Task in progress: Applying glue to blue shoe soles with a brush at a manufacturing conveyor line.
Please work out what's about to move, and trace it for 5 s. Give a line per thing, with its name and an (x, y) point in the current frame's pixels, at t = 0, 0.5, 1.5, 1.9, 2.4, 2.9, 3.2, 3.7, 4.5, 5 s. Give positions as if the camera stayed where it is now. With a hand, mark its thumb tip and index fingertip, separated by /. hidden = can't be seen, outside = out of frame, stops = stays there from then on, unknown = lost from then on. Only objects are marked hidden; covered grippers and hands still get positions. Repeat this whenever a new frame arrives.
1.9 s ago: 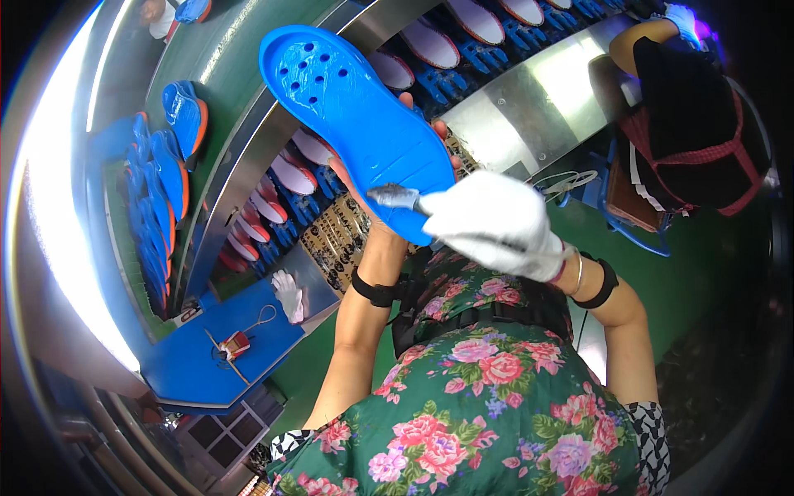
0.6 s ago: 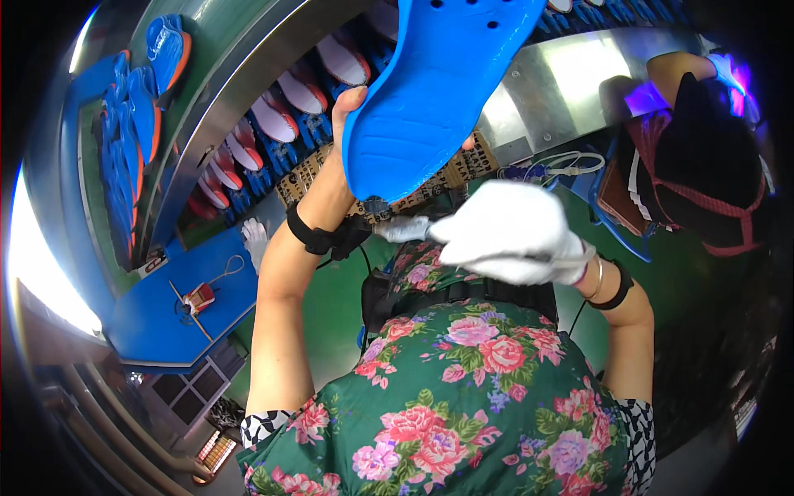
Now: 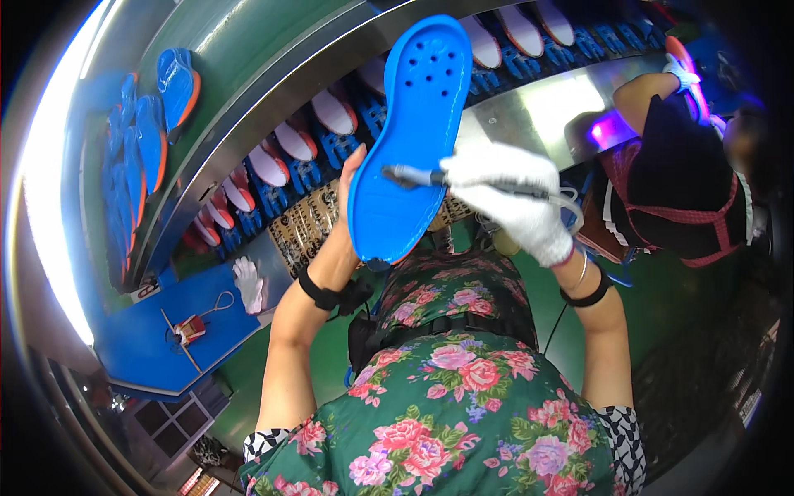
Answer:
glue brush with black handle: (437, 179) (421, 228) (479, 174) (497, 179) (471, 168) (442, 118) (419, 155) (438, 158) (424, 205) (433, 227)
blue shoe sole with orange edge: (409, 143) (355, 157) hidden hidden hidden hidden hidden hidden hidden hidden
blue shoe sole with orange edge: hidden outside outside (304, 9) (401, 153) (422, 176) (440, 157) (419, 167) (404, 158) (387, 145)
left hand: (342, 142)/(420, 141) (269, 201)/(377, 140) (365, 8)/outside (357, 67)/(311, 57) (409, 181)/(414, 137) (350, 175)/(425, 146) (382, 173)/(439, 153) (363, 180)/(427, 158) (321, 171)/(433, 167) (323, 167)/(407, 157)
right hand: (460, 193)/(456, 181) (454, 251)/(456, 241) (492, 179)/(490, 163) (514, 185)/(510, 168) (496, 194)/(499, 168) (462, 162)/(456, 148) (445, 200)/(424, 176) (457, 210)/(446, 177) (444, 248)/(429, 238) (454, 251)/(453, 236)

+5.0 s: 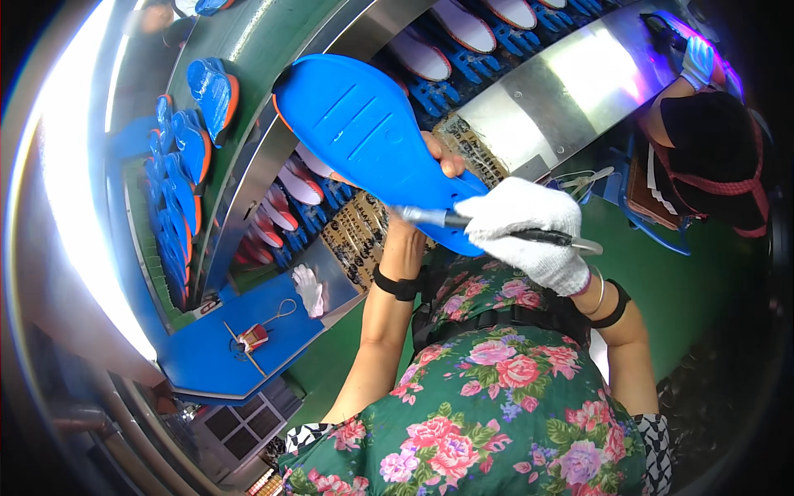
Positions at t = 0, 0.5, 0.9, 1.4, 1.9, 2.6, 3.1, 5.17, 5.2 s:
glue brush with black handle: (449, 219) (445, 236) (452, 273) (456, 243) (530, 141) (453, 122) (405, 117) (444, 200) (442, 207)
blue shoe sole with orange edge: (375, 151) (372, 147) (403, 146) (457, 144) (381, 57) (386, 165) (433, 179) (377, 121) (378, 119)
left hand: (344, 176)/(421, 152) (369, 153)/(405, 144) (326, 142)/(433, 112) (381, 109)/(471, 113) (320, 38)/(395, 6) (359, 177)/(430, 124) (388, 207)/(464, 170) (331, 162)/(421, 92) (332, 161)/(422, 92)
right hand: (476, 241)/(469, 226) (469, 260)/(459, 253) (479, 290)/(468, 279) (479, 275)/(461, 264) (550, 151)/(542, 126) (482, 132)/(462, 100) (451, 175)/(420, 144) (463, 249)/(448, 234) (466, 245)/(451, 227)

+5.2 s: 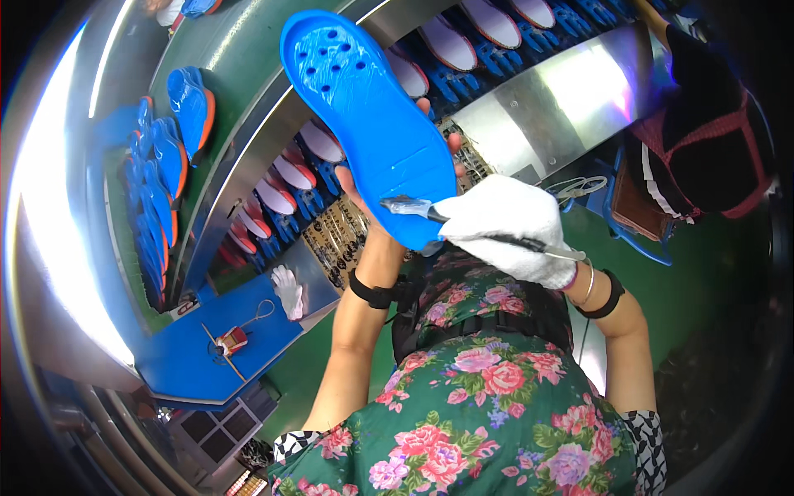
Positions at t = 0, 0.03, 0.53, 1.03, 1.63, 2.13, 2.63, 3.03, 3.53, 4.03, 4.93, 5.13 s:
glue brush with black handle: (434, 211) (432, 218) (432, 267) (440, 239) (462, 112) (465, 169) (481, 196) (531, 169) (555, 127) (548, 94) (496, 153) (486, 165)
blue shoe sole with orange edge: (372, 130) (372, 128) (402, 135) (431, 121) (431, 146) (237, 104) hidden hidden hidden hidden hidden hidden
left hand: (322, 167)/(414, 102) (322, 166)/(415, 102) (325, 153)/(432, 106) (354, 131)/(447, 121) (374, 150)/(448, 141) (180, 146)/(250, 55) (237, 87)/(279, 46) unknown
right hand: (450, 259)/(437, 244) (453, 255)/(440, 238) (464, 283)/(455, 276) (464, 259)/(459, 253) (480, 154)/(454, 144) (481, 182)/(477, 169) (491, 203)/(485, 189) (532, 178)/(529, 165) (554, 135)/(554, 124) (552, 103)/(549, 95) (506, 156)/(497, 145) (498, 167)/(490, 154)

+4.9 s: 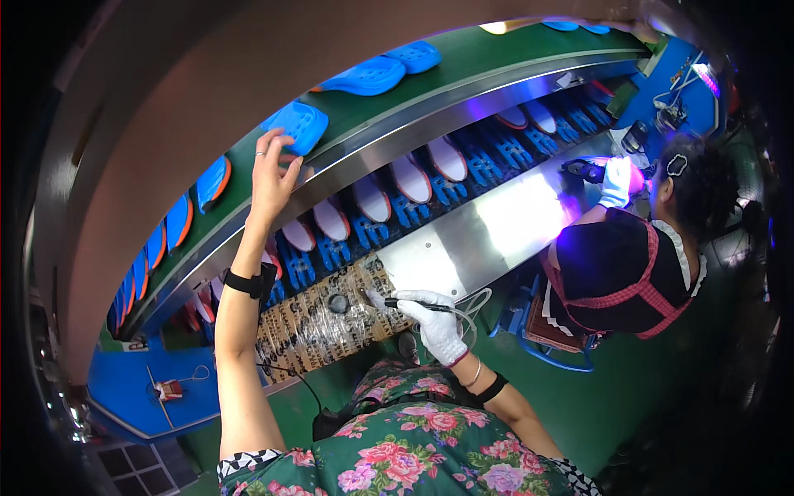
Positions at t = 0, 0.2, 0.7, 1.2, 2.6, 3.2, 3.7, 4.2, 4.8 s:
glue brush with black handle: (395, 303) (385, 312) (377, 328) (335, 310) (332, 341) (344, 346) (345, 349) (353, 362) (355, 365)
blue shoe sole with orange edge: (293, 126) (266, 151) (300, 284) (338, 325) (334, 303) (317, 312) (299, 293) (320, 287) (355, 304)
left hand: (298, 158)/(293, 144) (243, 181)/(247, 180) (297, 288)/(312, 276) (294, 303)/(342, 280) (309, 307)/(355, 296) (273, 301)/(354, 307) (255, 293)/(325, 287) (264, 269)/(339, 264) (312, 247)/(390, 268)
right hand: (402, 306)/(397, 296) (393, 314)/(390, 303) (397, 336)/(395, 325) (353, 330)/(345, 316) (346, 367)/(332, 362) (355, 375)/(341, 367) (359, 370)/(350, 362) (362, 384)/(351, 377) (376, 388)/(361, 382)

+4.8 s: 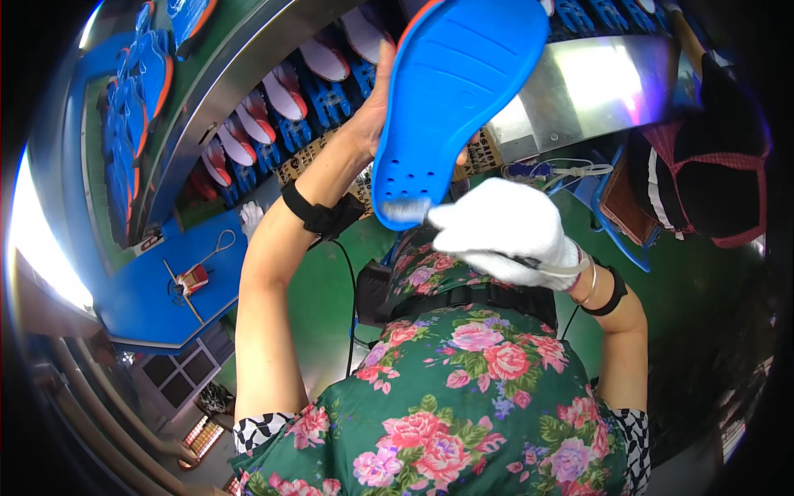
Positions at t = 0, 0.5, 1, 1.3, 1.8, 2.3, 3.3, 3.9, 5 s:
glue brush with black handle: (431, 216) (441, 236) (474, 149) (481, 159) (452, 79) (419, 99) (410, 160) (425, 230) (445, 257)
blue shoe sole with orange edge: (447, 105) (446, 123) (412, 135) (426, 114) (424, 122) (423, 123) (361, 70) (391, 78) (484, 113)
left hand: (357, 40)/(482, 73) (413, 67)/(465, 103) (415, 130)/(441, 133) (339, 131)/(406, 116) (351, 138)/(460, 114) (371, 148)/(443, 125) (308, 99)/(433, 55) (310, 110)/(457, 72) (408, 104)/(481, 107)
right hand: (459, 254)/(441, 245) (461, 246)/(457, 236) (483, 177)/(478, 160) (484, 206)/(485, 187) (478, 153)/(457, 112) (455, 163)/(437, 132) (439, 200)/(428, 180) (450, 257)/(441, 247) (473, 287)/(462, 279)

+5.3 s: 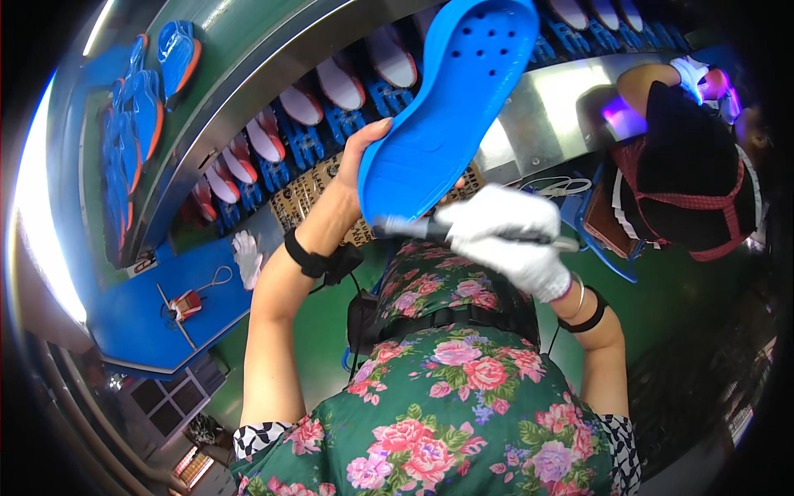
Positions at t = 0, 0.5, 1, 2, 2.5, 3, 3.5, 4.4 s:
glue brush with black handle: (434, 231) (450, 147) (459, 157) (504, 170) (435, 142) (442, 77) (393, 161) (427, 169)
blue shoe sole with orange edge: (444, 118) (423, 125) (231, 42) hidden hidden hidden hidden hidden
blue shoe sole with orange edge: outside outside outside (276, 11) (397, 138) (435, 153) (420, 143) (394, 125)
left hand: (366, 107)/(451, 121) (364, 126)/(436, 126) (164, 88)/(241, 3) (309, 86)/(261, 66) (394, 192)/(412, 139) (368, 152)/(443, 128) (356, 152)/(436, 129) (314, 144)/(424, 132)
right hand: (456, 249)/(456, 238) (459, 187)/(441, 173) (478, 169)/(472, 146) (519, 178)/(519, 163) (458, 168)/(462, 155) (452, 146)/(431, 117) (444, 199)/(419, 188) (450, 220)/(434, 197)

